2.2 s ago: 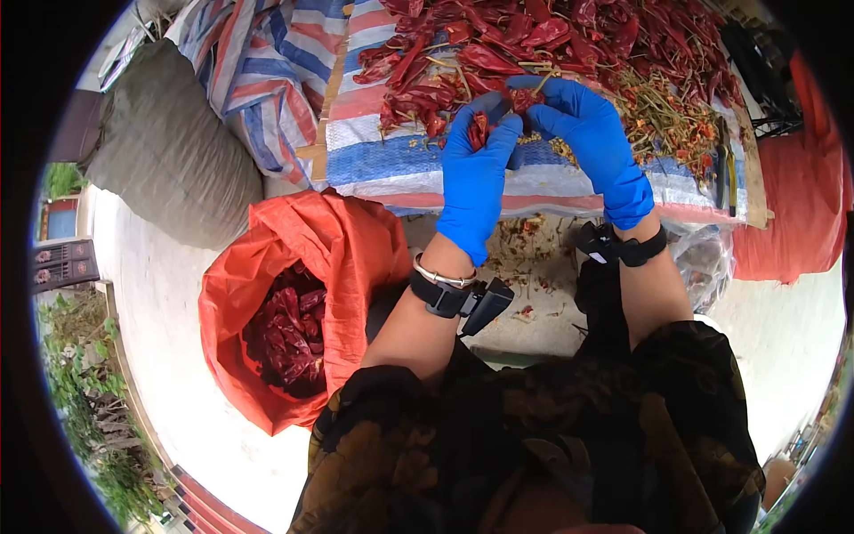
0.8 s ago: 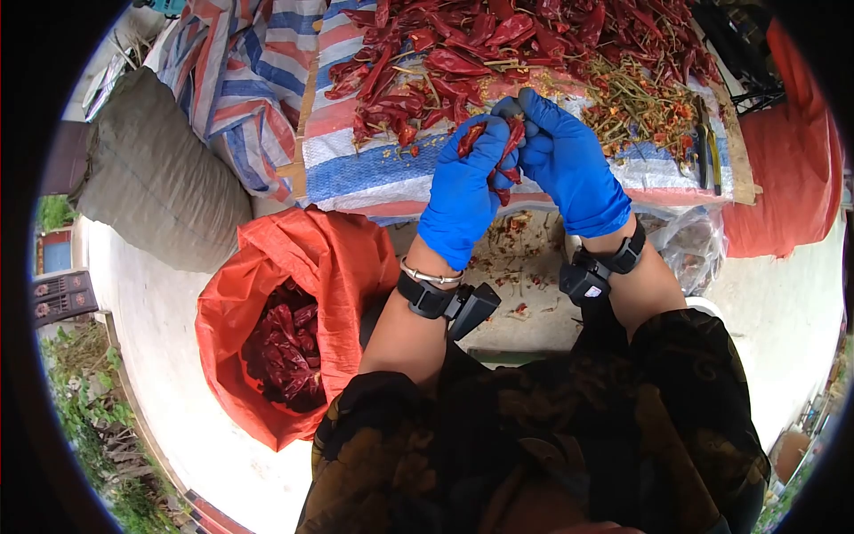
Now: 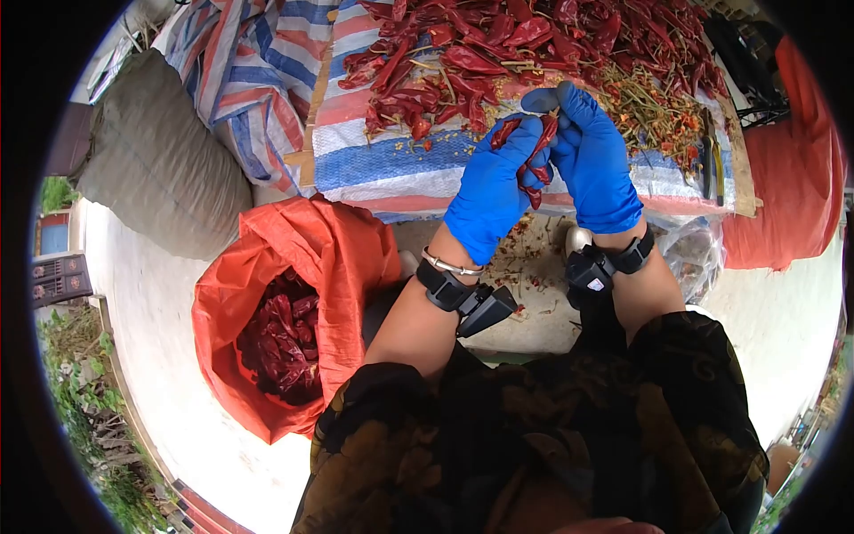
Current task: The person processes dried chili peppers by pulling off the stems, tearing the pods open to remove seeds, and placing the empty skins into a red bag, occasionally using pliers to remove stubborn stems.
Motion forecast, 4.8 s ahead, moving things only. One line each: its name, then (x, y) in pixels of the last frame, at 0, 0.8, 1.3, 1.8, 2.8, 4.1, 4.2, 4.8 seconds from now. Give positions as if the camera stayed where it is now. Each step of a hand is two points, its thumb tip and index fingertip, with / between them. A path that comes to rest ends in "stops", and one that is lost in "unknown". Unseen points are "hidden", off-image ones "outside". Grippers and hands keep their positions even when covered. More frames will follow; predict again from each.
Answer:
bunch of dried red chilies: (528, 150) (526, 162) (445, 154) (462, 155) (516, 149) (440, 146) (440, 146) (480, 143)
left hand: (525, 119)/(540, 123) (527, 144)/(535, 141) (418, 114)/(420, 125) (445, 120)/(451, 122) (537, 147)/(523, 129) (435, 116)/(427, 112) (431, 119)/(426, 115) (503, 126)/(484, 104)
right hand: (571, 94)/(547, 95) (708, 83)/(693, 69) (599, 78)/(606, 46) (518, 106)/(517, 93) (540, 112)/(535, 96) (637, 88)/(660, 67) (596, 90)/(610, 71) (547, 115)/(537, 124)

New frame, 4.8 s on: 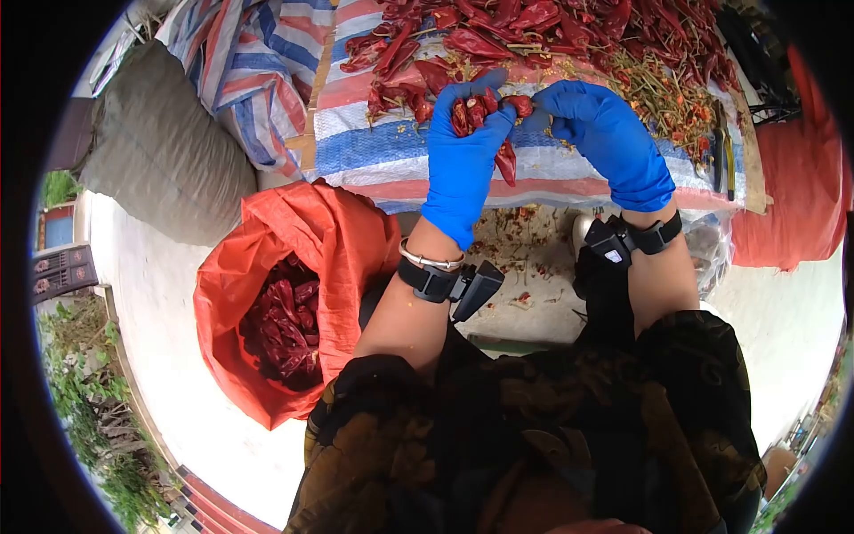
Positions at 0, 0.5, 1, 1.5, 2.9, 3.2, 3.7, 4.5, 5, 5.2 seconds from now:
yellow and black pliers: (722, 144) (722, 144) (722, 144) (722, 144) (766, 149) (716, 199) (622, 173) (620, 170) (617, 174) (614, 181)
bunch of dried red chilies: (483, 125) (499, 133) (508, 137) (504, 134) (522, 140) (506, 144) (492, 140) (486, 136) (483, 134) (477, 137)
left hand: (507, 108)/(487, 85) (511, 113)/(513, 105) (530, 126)/(521, 111) (516, 112)/(521, 102) (527, 109)/(537, 105) (509, 107)/(525, 104) (504, 119)/(507, 97) (503, 122)/(497, 97) stops
right hand: (553, 98)/(543, 107) (541, 103)/(524, 91) (547, 95)/(534, 104) (653, 80)/(664, 55) (741, 130)/(712, 122) (688, 208)/(639, 180) (612, 199)/(608, 151) (615, 190)/(620, 158) (607, 194)/(617, 161) (604, 202)/(609, 172)

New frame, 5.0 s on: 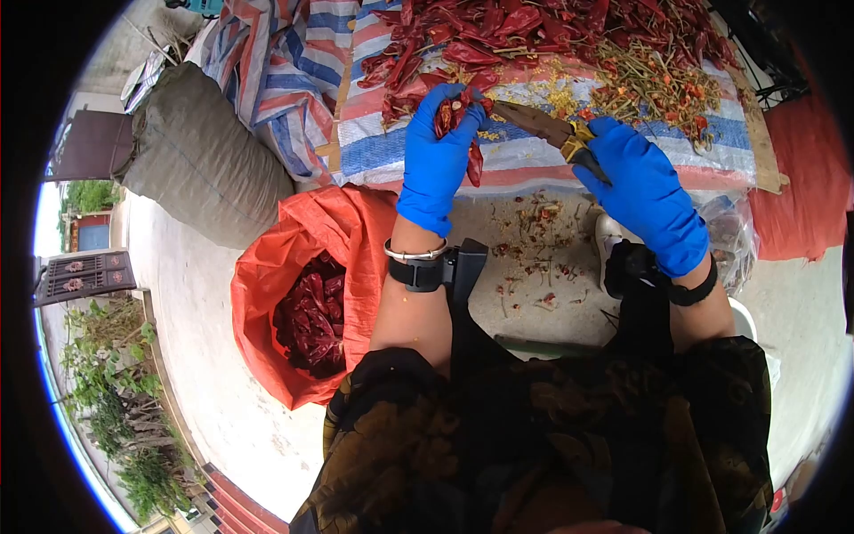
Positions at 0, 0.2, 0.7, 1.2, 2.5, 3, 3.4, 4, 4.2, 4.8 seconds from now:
yellow and black pliers: (566, 136) (565, 143) (569, 144) (568, 137) (563, 173) (556, 150) (567, 146) (571, 160) (589, 169) (601, 158)
bunch of dried red chilies: (463, 125) (455, 127) (449, 125) (461, 128) (458, 137) (459, 129) (464, 127) (466, 136) (479, 146) (458, 131)
left hand: (474, 112)/(468, 93) (471, 113)/(466, 94) (459, 108)/(455, 92) (475, 116)/(468, 93) (469, 121)/(476, 104) (469, 113)/(465, 94) (474, 112)/(467, 91) (485, 122)/(482, 103) (499, 137)/(500, 115) (466, 114)/(469, 95)
right hand: (586, 168)/(590, 136) (582, 175)/(585, 147) (585, 185)/(577, 134) (586, 181)/(585, 124) (577, 204)/(563, 208) (572, 191)/(563, 147) (585, 185)/(578, 131) (582, 198)/(582, 185) (607, 205)/(602, 183) (614, 195)/(598, 152)

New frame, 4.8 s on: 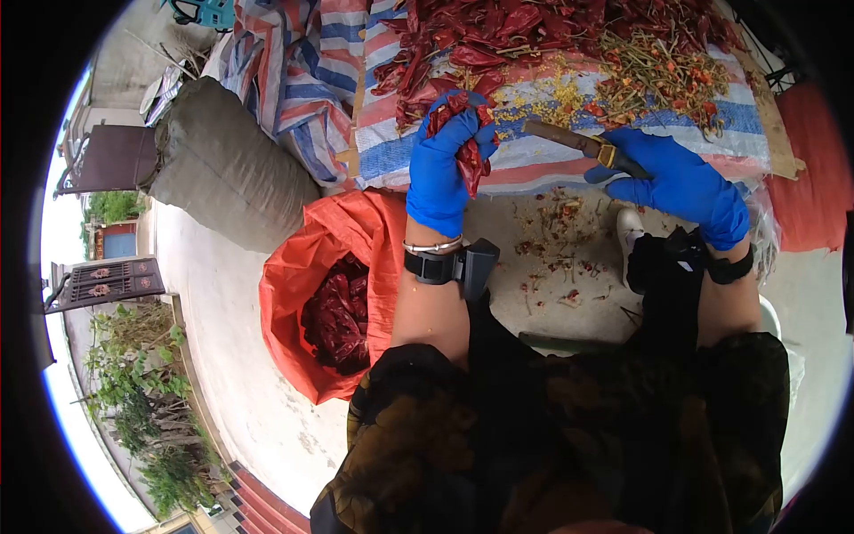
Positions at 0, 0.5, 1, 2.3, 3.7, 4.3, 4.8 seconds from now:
yellow and black pliers: (596, 150) (607, 164) (637, 133) (741, 110) (707, 87) stops
bunch of dried red chilies: (462, 133) (480, 152) (316, 274) hidden hidden hidden hidden
large dried red chili: hidden hidden hidden hidden (475, 65) (518, 93) (503, 112)
left hand: (467, 116)/(469, 98) (497, 135)/(492, 115) (329, 269)/(324, 262) (514, 131)/(527, 116) (493, 110)/(491, 97) (501, 115)/(510, 106) (513, 120)/(498, 99)
right hand: (616, 187)/(600, 144) (620, 201)/(617, 145) (650, 163)/(649, 151) (730, 132)/(743, 132) (506, 72)/(494, 50) (561, 58)/(503, 51) (523, 113)/(536, 87)

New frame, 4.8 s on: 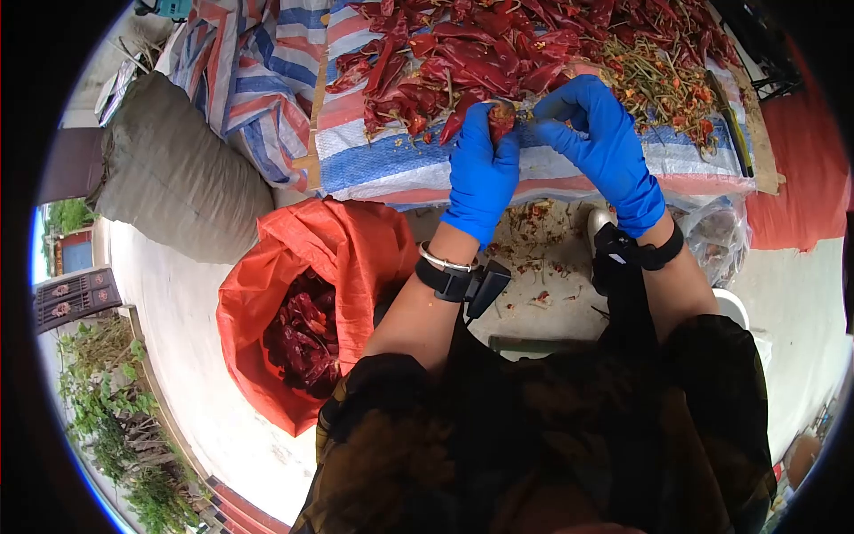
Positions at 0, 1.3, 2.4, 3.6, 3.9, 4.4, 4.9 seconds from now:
yellow and black pliers: (729, 120) (729, 120) (729, 120) (729, 120) (735, 123) (732, 120) (753, 103)
large dried red chili: (500, 121) (516, 138) (533, 143) (499, 125) (503, 135) (495, 144) (500, 144)
left hand: (510, 131)/(495, 105) (502, 115)/(525, 149) (545, 152)/(540, 146) (511, 126)/(523, 124) (495, 121)/(518, 125) (466, 121)/(500, 130) (463, 117)/(516, 144)
right hand: (537, 132)/(551, 100) (532, 124)/(531, 118) (543, 116)/(552, 130) (682, 76)/(685, 55) (734, 140)/(740, 136) (740, 136)/(743, 130) (745, 120)/(748, 122)

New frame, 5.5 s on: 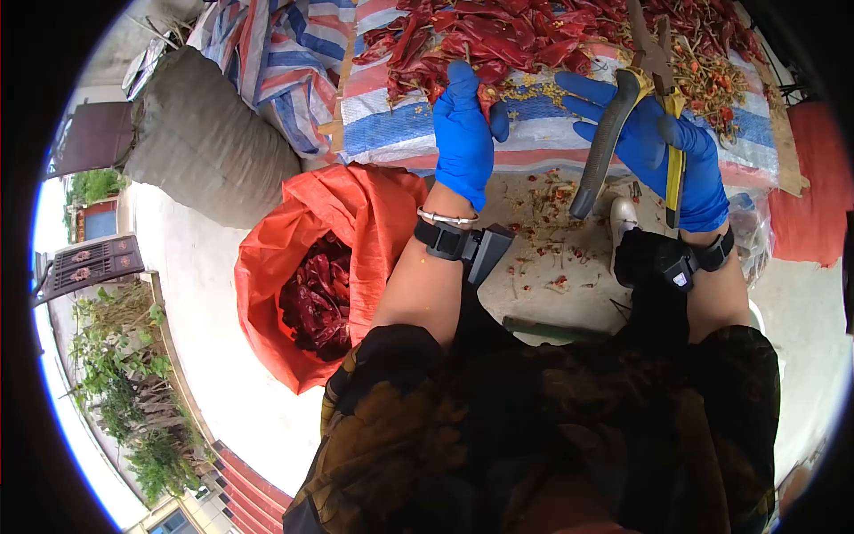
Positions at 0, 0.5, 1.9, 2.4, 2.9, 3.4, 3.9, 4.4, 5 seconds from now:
yellow and black pliers: (651, 93) (578, 137) (578, 156) (583, 154) (581, 156) (586, 144) (589, 135) (588, 138) (590, 148)
large dried red chili: (486, 100) (490, 107) (501, 126) (499, 126) (504, 128) (498, 123) (508, 122) (514, 129) (507, 121)
left hand: (453, 69)/(486, 99) (465, 69)/(484, 108) (510, 96)/(510, 111) (501, 90)/(497, 114) (514, 95)/(505, 119) (502, 86)/(499, 116) (511, 84)/(504, 117) (521, 88)/(508, 123) (503, 88)/(505, 121)
right hand: (684, 114)/(604, 76) (592, 170)/(581, 121) (572, 179)/(591, 169) (576, 179)/(594, 180) (574, 181)/(594, 177) (587, 172)/(607, 156) (592, 162)/(606, 143) (594, 165)/(606, 146) (579, 175)/(600, 167)

